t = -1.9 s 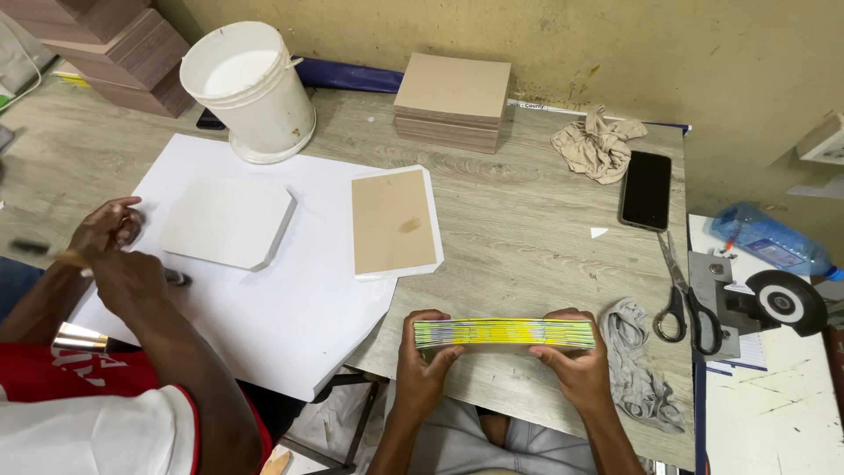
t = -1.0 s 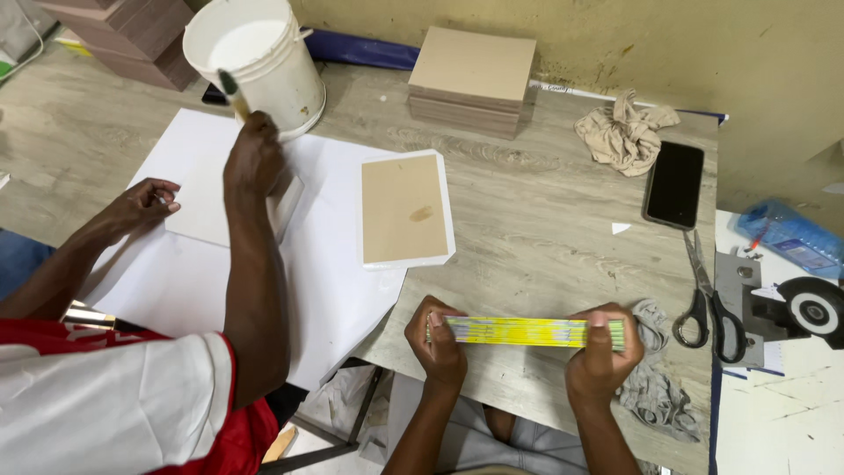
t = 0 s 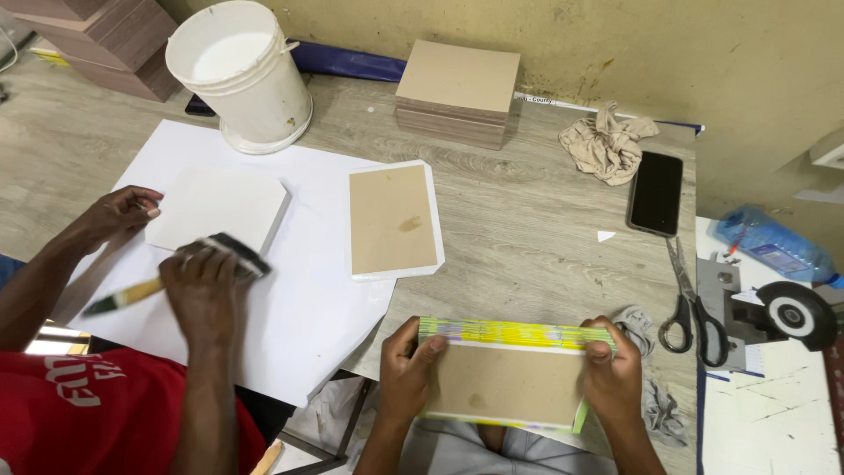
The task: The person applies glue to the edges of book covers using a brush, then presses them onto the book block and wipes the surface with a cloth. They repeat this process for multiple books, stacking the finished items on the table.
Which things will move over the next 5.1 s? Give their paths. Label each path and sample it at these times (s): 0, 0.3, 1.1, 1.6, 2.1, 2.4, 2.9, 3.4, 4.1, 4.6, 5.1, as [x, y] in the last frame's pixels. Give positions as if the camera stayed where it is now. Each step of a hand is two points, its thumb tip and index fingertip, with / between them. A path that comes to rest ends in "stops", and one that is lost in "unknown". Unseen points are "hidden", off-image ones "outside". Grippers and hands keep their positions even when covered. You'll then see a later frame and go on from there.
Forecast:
stack of green-yellow covered boards: [508, 369] [497, 376] [548, 200] stops
cardboard panel with green cover paper: [393, 220] [393, 220] [393, 220] [413, 225] [473, 393] [514, 383] [520, 342] [508, 370] [504, 367] stops
grey cloth rag: [654, 380] [654, 380] [654, 380] [654, 380] [654, 380] [654, 380] [654, 380] [660, 348] [553, 295] [545, 301] [512, 287]
left hand: [442, 336]/[443, 346] [428, 317]/[444, 328] [306, 256]/[307, 251] [377, 242]/[380, 237] [415, 348]/[444, 343] [484, 323]/[508, 314] [474, 291]/[479, 281] [528, 357]/[547, 329] [532, 358]/[537, 348] [524, 361]/[533, 321] [516, 357]/[503, 316]
right hand: [604, 343]/[581, 349] [559, 379]/[580, 356] [643, 257]/[639, 254] [617, 386]/[612, 379] [528, 409]/[538, 376] [547, 365]/[542, 310] [556, 327]/[562, 297] [631, 395]/[661, 370] [570, 342]/[555, 340] [558, 343]/[551, 346] [526, 323]/[524, 332]

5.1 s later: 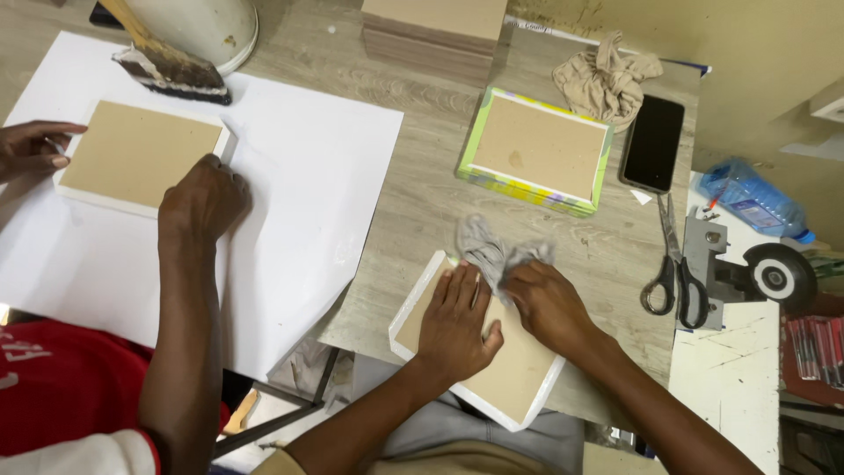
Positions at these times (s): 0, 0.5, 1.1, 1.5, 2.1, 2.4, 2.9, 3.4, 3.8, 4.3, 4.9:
cardboard panel with green cover paper: [480, 340] [483, 343] [481, 343] [483, 341] [478, 343] [475, 347] [484, 370] [484, 303] [470, 323] stops
grey cloth rag: [498, 257] [436, 225] [442, 214] [582, 304] [642, 343] [642, 343] [642, 343] [642, 343] [642, 343] [528, 239] [540, 272]
left hand: [498, 327]/[485, 283] [500, 325]/[473, 292] [498, 319]/[471, 300] [498, 317]/[468, 296] [436, 367]/[439, 410] [472, 397]/[457, 377] [450, 331]/[467, 302] [438, 250]/[446, 238] [504, 318]/[527, 284] [499, 317]/[513, 304] [502, 312]/[510, 286]
right hand: [510, 289]/[506, 299] [456, 256]/[456, 259] [447, 251]/[449, 251] [588, 350]/[591, 361] [526, 340]/[538, 312] [516, 326]/[526, 308] [488, 343]/[490, 282] [516, 293]/[538, 256] [515, 322]/[535, 290] [519, 274]/[514, 267] [554, 310]/[540, 315]

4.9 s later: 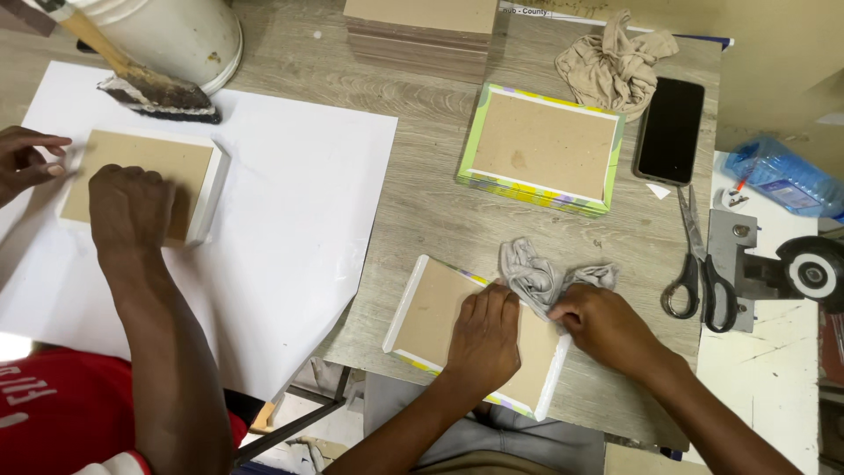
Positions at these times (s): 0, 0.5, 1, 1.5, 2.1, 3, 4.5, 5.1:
cardboard panel with green cover paper: [477, 338] [477, 345] [478, 344] [473, 340] [470, 346] [585, 462] [514, 443] [450, 458]
grey cloth rag: [547, 277] [519, 263] [507, 257] [478, 256] [647, 323] stops
left hand: [507, 325]/[514, 297] [495, 330]/[490, 291] [502, 321]/[470, 276] [482, 315]/[455, 282] [449, 308]/[450, 303] [497, 391]/[502, 400] [506, 413]/[485, 422] [525, 401]/[505, 401]
right hand: [563, 317]/[549, 323] [528, 301]/[523, 312] [530, 296]/[527, 306] [496, 294]/[500, 302] [462, 269]/[464, 257] [511, 381]/[508, 384] [525, 427]/[499, 368] [529, 394]/[533, 393]

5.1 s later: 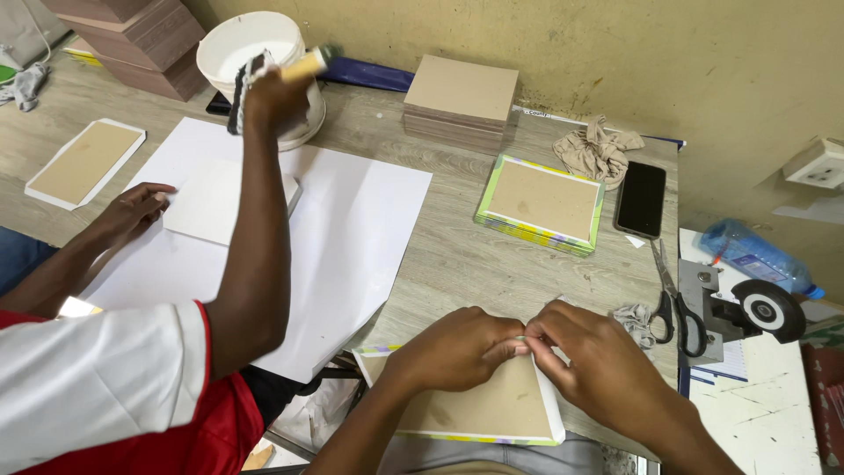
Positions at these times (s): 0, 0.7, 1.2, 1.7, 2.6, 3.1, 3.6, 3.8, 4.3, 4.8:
cardboard panel with green cover paper: [468, 393] [474, 354] [482, 350] [473, 337] [448, 360] [439, 358] [439, 356] [443, 354] [447, 357] [460, 353]
grey cloth rag: [630, 323] [630, 323] [630, 323] [630, 323] [620, 329] [544, 309] [543, 285] [560, 340] [658, 374] [658, 376]
left hand: [527, 345]/[512, 357] [459, 289]/[440, 300] [447, 275]/[464, 281] [477, 283]/[464, 260] [469, 335]/[499, 315] [472, 332]/[474, 330] [469, 327]/[474, 326] [460, 328]/[472, 324] [406, 386]/[400, 377] [412, 383]/[407, 360]
right hand: [530, 343]/[533, 344] [569, 307]/[539, 311] [551, 299]/[537, 302] [514, 291]/[516, 279] [558, 349]/[570, 317] [516, 353]/[518, 359] [501, 330]/[505, 337] [537, 394]/[538, 398] [612, 350]/[634, 336] [528, 347]/[550, 379]

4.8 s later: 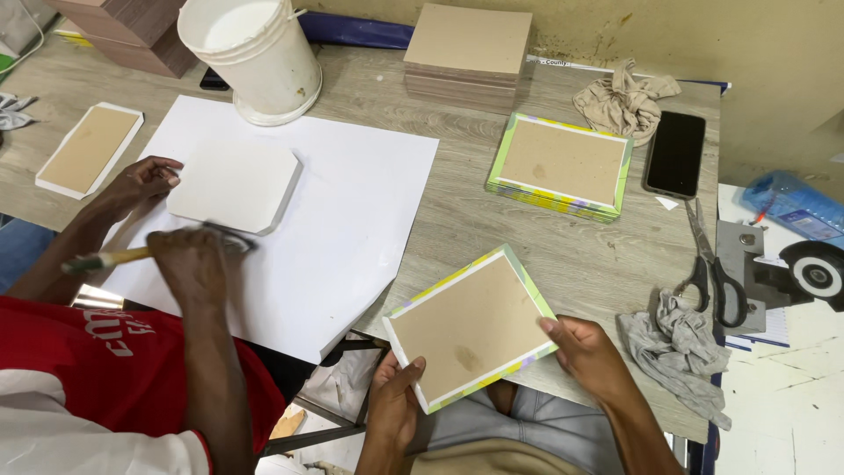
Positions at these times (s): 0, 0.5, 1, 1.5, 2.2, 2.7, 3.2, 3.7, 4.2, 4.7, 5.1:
cardboard panel with green cover paper: [471, 329] [564, 395] [581, 432] [582, 432] [554, 384] [530, 397] [504, 442] [497, 437] [502, 381] [505, 404] [509, 318]
left hand: [423, 360]/[417, 337] [507, 386]/[510, 375] [509, 377]/[515, 377] [531, 364]/[526, 371] [472, 394]/[508, 356] [503, 359]/[499, 379] [539, 383]/[522, 396] [517, 362]/[525, 388] [443, 309]/[450, 327] [460, 334]/[470, 343] [484, 270]/[486, 246]
right hand: [543, 321]/[567, 353] [530, 340]/[526, 315] [525, 377]/[525, 387] [535, 377]/[534, 389] [603, 346]/[602, 354] [575, 354]/[568, 322] [560, 384]/[562, 384] [534, 388]/[514, 369] [605, 335]/[569, 346] [562, 350]/[549, 345] [563, 261]/[559, 256]

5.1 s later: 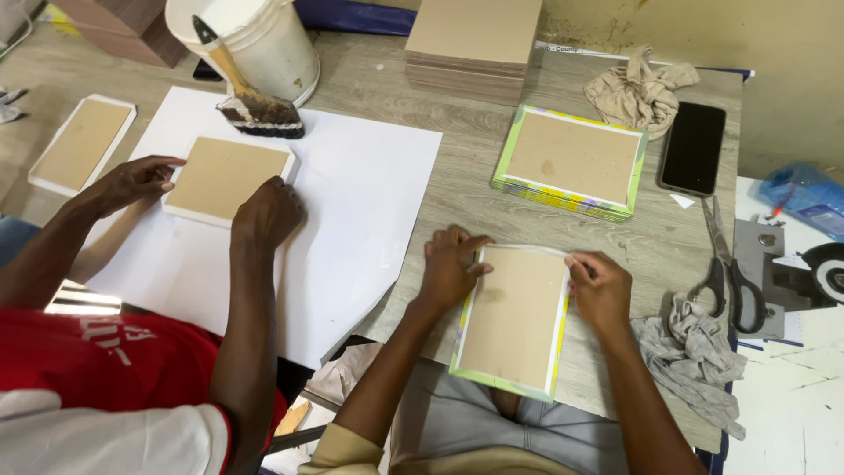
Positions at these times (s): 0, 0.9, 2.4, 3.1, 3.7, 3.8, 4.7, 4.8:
cardboard panel with green cover paper: [513, 321] [511, 329] [480, 351] [490, 362] [515, 367] [522, 375] [577, 132] [566, 155]
grey cloth rag: [690, 359] [690, 359] [555, 286] [678, 356] stops
left hand: [488, 272]/[490, 247] [522, 291]/[535, 256] [501, 316]/[514, 319] [516, 317]/[510, 294] [496, 285]/[479, 313] [502, 295]/[475, 327] [462, 250]/[478, 249] [473, 235]/[482, 228]
right hand: [569, 262]/[565, 257] [531, 308]/[548, 280] [531, 314]/[526, 317] [600, 390]/[594, 378] [558, 385]/[543, 396] [603, 367]/[568, 361] [578, 188]/[579, 158] [551, 211]/[563, 175]

